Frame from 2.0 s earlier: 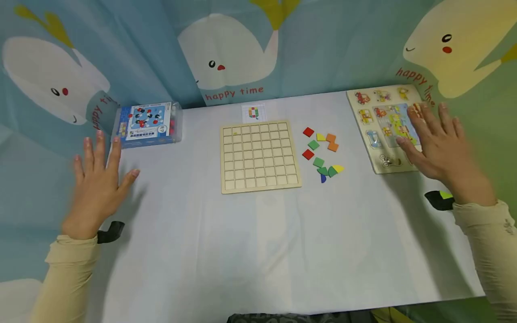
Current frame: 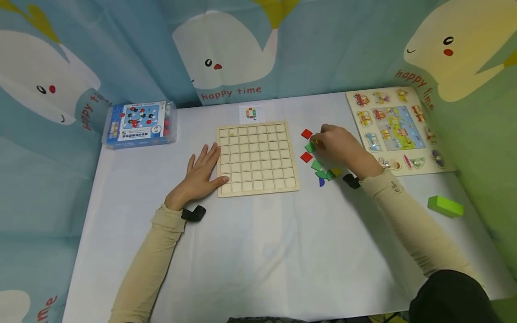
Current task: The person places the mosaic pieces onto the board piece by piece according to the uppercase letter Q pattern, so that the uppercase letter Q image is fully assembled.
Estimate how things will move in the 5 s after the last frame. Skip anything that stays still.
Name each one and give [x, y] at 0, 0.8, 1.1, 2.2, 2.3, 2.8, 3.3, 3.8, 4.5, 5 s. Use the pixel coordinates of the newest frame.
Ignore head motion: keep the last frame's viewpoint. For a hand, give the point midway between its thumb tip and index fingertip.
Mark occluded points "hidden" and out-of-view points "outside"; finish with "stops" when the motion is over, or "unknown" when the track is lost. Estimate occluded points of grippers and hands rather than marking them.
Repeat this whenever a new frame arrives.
yellow triangle tile: hidden hidden [319, 136] [302, 130] [294, 129] [264, 130] [248, 134] [244, 137] stops
right hand: [325, 144] [327, 140] [330, 138] [314, 128] [306, 128] [276, 129] [259, 133] [254, 135] [256, 137] [255, 139]

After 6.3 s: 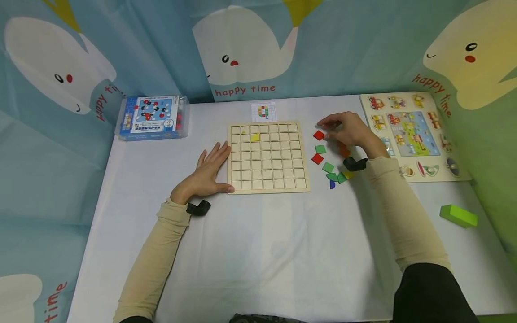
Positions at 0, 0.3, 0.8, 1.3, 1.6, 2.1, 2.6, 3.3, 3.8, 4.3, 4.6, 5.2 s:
red square tile: [319, 135] [319, 136] [317, 135] [319, 130] [311, 129] [289, 128] [270, 133] [265, 136] stops
right hand: [332, 131] [331, 133] [330, 135] [331, 131] [324, 128] [302, 127] [283, 133] [276, 137] [276, 137] [303, 134] [323, 140] [359, 165]

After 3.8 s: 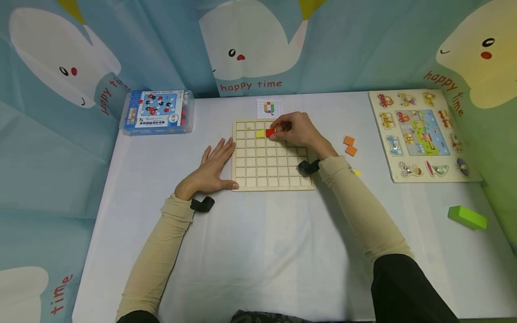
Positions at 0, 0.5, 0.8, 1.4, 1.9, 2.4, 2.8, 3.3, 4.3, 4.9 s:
yellow triangle tile: [355, 174] [355, 174] [355, 174] [355, 174] [355, 174] [355, 173] [355, 169] [343, 155] [296, 132] [284, 132]
right hand: [282, 134] [310, 131] [330, 138] [367, 164] [367, 177] [364, 177] [366, 172] [356, 157] [307, 132] [293, 132]

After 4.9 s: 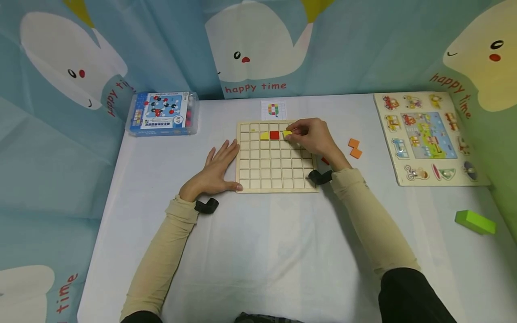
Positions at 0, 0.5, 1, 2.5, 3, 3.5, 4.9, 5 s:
right hand: [297, 134] [294, 137] [295, 137] [288, 136] [304, 136] [349, 142] [343, 148] [343, 149]

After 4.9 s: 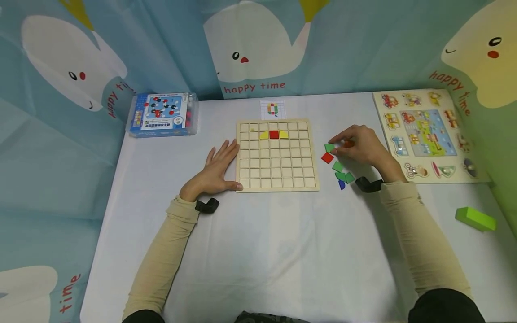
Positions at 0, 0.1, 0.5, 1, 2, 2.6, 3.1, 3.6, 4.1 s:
green square tile: [330, 147] [329, 147] [330, 148] [331, 143] [297, 138] [287, 142] stops
right hand: [343, 147] [342, 147] [343, 149] [344, 145] [310, 138] [301, 143] stops

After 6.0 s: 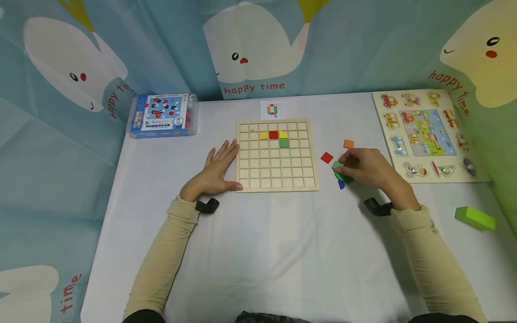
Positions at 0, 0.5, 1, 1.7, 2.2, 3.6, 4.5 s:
green square tile: [337, 166] [336, 165] [337, 163] [338, 164] [339, 165] [334, 159] [297, 153]
right hand: [349, 168] [349, 167] [349, 166] [349, 165] [348, 167] [344, 161] [309, 154]

